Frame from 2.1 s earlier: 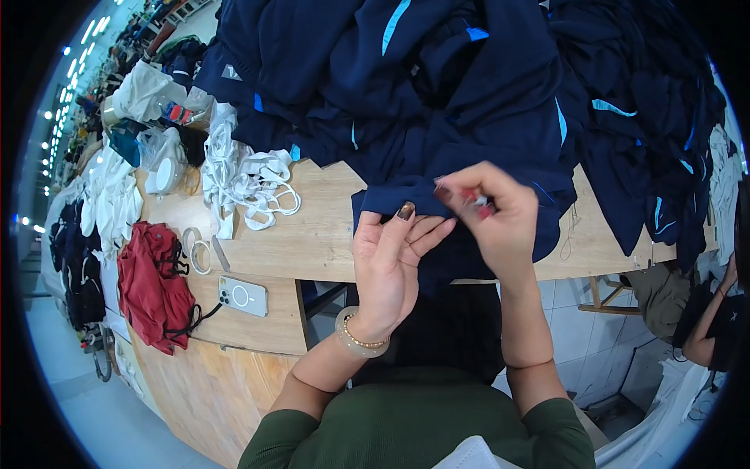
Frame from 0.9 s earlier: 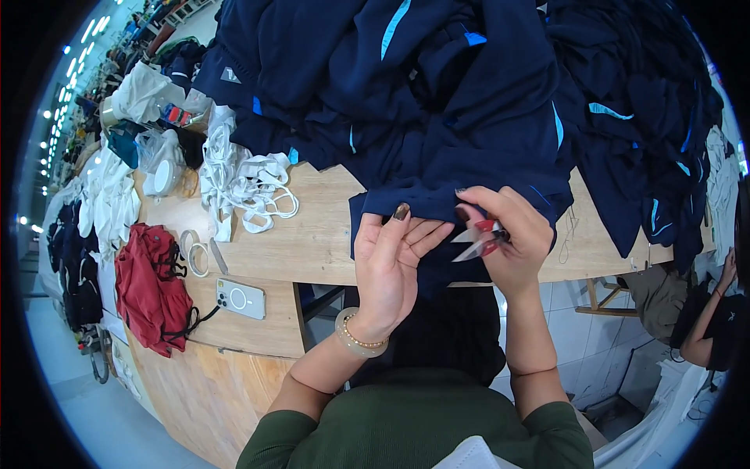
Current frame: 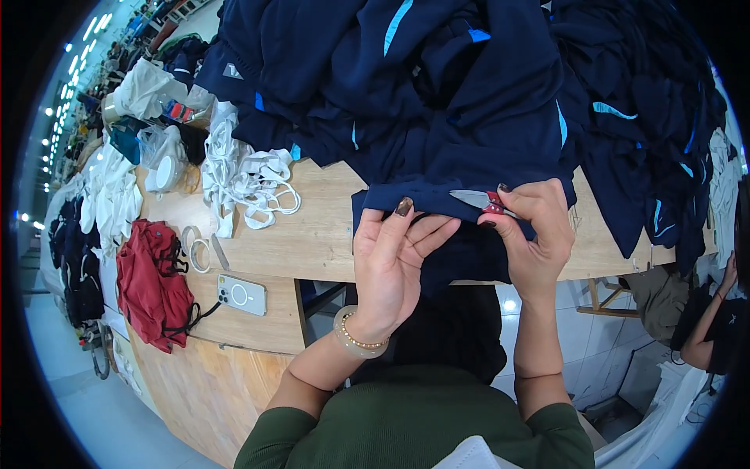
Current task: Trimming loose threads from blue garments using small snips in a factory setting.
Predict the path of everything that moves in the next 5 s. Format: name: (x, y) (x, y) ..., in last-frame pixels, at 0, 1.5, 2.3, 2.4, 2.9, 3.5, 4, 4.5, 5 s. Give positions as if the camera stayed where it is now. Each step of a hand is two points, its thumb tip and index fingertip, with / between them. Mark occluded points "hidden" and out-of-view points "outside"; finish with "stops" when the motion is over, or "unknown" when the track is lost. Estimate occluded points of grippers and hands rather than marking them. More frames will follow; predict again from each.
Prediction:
red-handled thread snips: (492, 204) (519, 189) (485, 196) (495, 188) (516, 162) (514, 133) (510, 184) (499, 183) (497, 179)
left hand: (399, 208)/(413, 190) (396, 208)/(406, 196) (398, 210)/(412, 194) (396, 211)/(410, 196) (428, 213)/(425, 199) (427, 183)/(448, 181) (418, 175)/(441, 167) (416, 178)/(440, 170) (421, 180)/(443, 171)
right hand: (477, 218)/(502, 199) (508, 190)/(519, 182) (474, 208)/(494, 187) (475, 208)/(499, 181) (497, 168)/(484, 178) (499, 143)/(488, 153) (498, 190)/(517, 185) (481, 193)/(509, 181) (485, 197)/(509, 174)

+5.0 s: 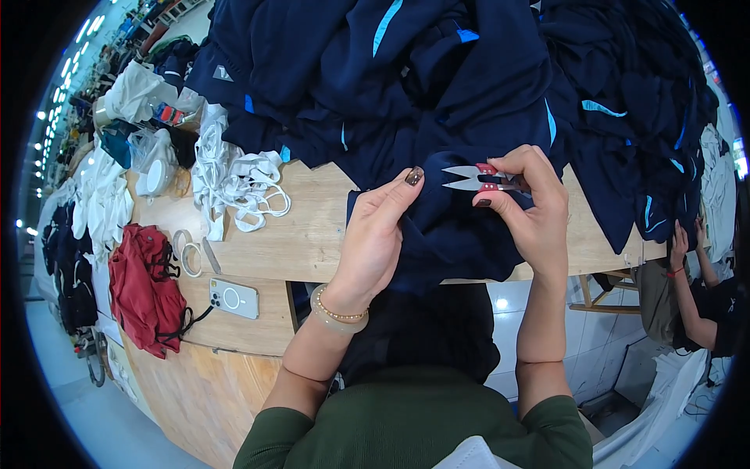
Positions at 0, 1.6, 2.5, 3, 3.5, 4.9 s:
red-handled thread snips: (485, 178) (573, 175) (560, 167) (565, 184) (578, 185) hidden
navy garment with blue trim: (445, 220) (443, 215) (449, 209) (443, 211) (440, 210) (472, 226)
left hand: (409, 180)/(432, 171) (306, 168)/(308, 156) (316, 154)/(319, 151) (286, 153)/(305, 146) (294, 160)/(300, 146) (74, 220)/(69, 198)
right hand: (474, 196)/(497, 173) (548, 172)/(542, 174) (531, 175)/(545, 167) (542, 190)/(544, 178) (551, 187)/(556, 188) (733, 223)/(731, 203)

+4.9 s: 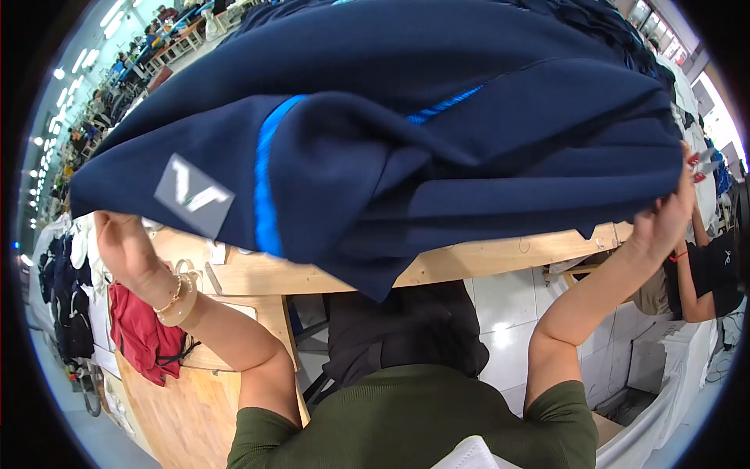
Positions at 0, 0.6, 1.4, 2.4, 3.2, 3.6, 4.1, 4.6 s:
red-handled thread snips: (698, 168) (524, 201) (524, 262) hidden (485, 195) (460, 194) (466, 192) (455, 191)
navy garment with blue trim: (387, 147) (388, 194) (399, 234) (401, 238) (395, 222) (395, 232) (392, 220) (394, 218)
left hand: (100, 210)/(100, 189) (282, 211)/(268, 189) (287, 277)/(288, 281) (278, 235)/(277, 237) (412, 202)/(413, 206) (399, 200)/(392, 198) (416, 226)/(419, 202) (400, 203)/(399, 196)
right hand: (680, 157)/(673, 141) (524, 196)/(519, 185) (510, 261)/(509, 265) (496, 212)/(499, 199) (462, 199)/(454, 179) (440, 202)/(439, 181) (448, 189)/(443, 173) (435, 194)/(434, 176)

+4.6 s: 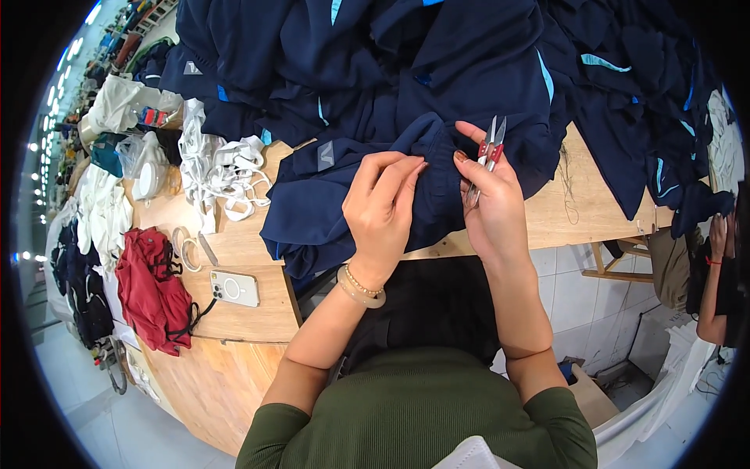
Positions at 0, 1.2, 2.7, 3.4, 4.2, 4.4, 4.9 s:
red-handled thread snips: (489, 154) (521, 141) (501, 165) (486, 182) (482, 183) (481, 181) (476, 177)
left hand: (412, 167)/(411, 159) (414, 166)/(416, 168) (412, 150)/(420, 153) (397, 165)/(401, 164) unknown
right hand: (462, 157)/(460, 128) (504, 141)/(509, 130) (482, 167)/(474, 168) (486, 187)/(493, 190) (483, 186)/(488, 189) (482, 184)/(485, 188) (481, 179)/(480, 182)

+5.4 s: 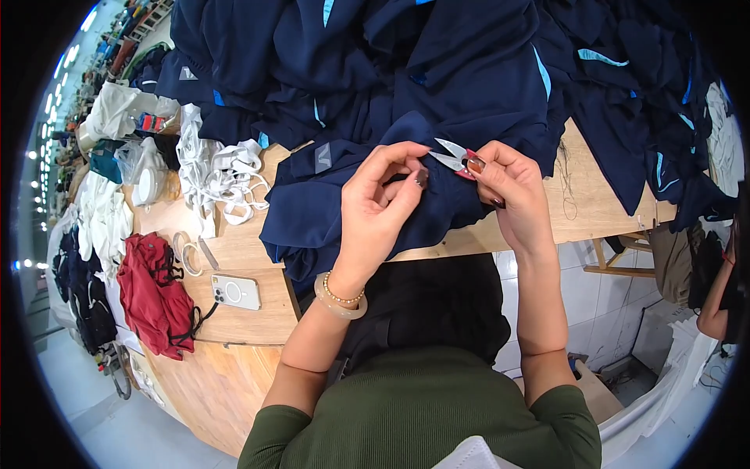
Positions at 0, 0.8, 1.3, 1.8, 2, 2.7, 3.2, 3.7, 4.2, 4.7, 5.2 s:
red-handled thread snips: (468, 163) (542, 152) (467, 174) (482, 158) (482, 155) (491, 147) (481, 162) (469, 151) (468, 138) (497, 222) (485, 225)
navy garment with blue trim: (412, 197) (415, 200) (406, 198) (401, 196) (403, 193) (412, 195) (416, 200) (416, 199) (405, 198) (387, 200) (382, 202)
left hand: (417, 173)/(424, 152) (400, 175)/(405, 167) (384, 179)/(405, 166) (417, 200)/(395, 174) (423, 187)/(404, 165) (413, 150)/(413, 153) (423, 153)/(424, 155) (419, 148)/(423, 151) (388, 144)/(399, 143) (314, 240)/(311, 227) (277, 204)/(280, 202)
right hand: (477, 161)/(470, 170) (522, 162)/(522, 151) (449, 187)/(449, 185) (449, 176)/(471, 177) (449, 170)/(469, 173) (489, 149)/(487, 138) (484, 170)/(485, 149) (473, 159)/(469, 137) (479, 148)/(474, 131) (460, 228)/(469, 219) (464, 227)/(469, 220)

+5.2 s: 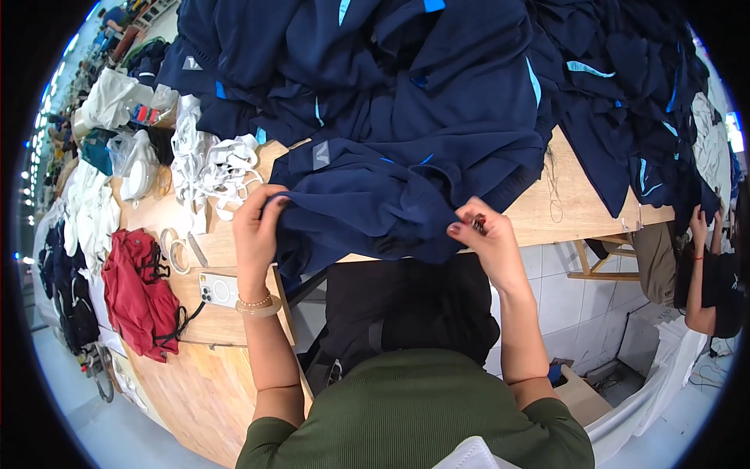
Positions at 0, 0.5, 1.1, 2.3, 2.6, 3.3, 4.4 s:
red-handled thread snips: (478, 224) (539, 148) (540, 148) (468, 143) (448, 149) (444, 150) (490, 172)
navy garment with blue trim: (381, 199) (399, 195) (404, 199) (394, 197) (399, 198) stops
left hand: (275, 198)/(278, 196) (326, 152)/(321, 146) (414, 161)/(404, 152) (396, 155)/(397, 154) (397, 153)/(397, 153) (398, 154)/(398, 153) (406, 162)/(414, 150)
right hand: (458, 226)/(463, 219) (519, 144)/(517, 147) (522, 144)/(519, 151) (473, 152)/(471, 136) (456, 158)/(459, 145) (450, 158)/(454, 147) (490, 179)/(487, 167)

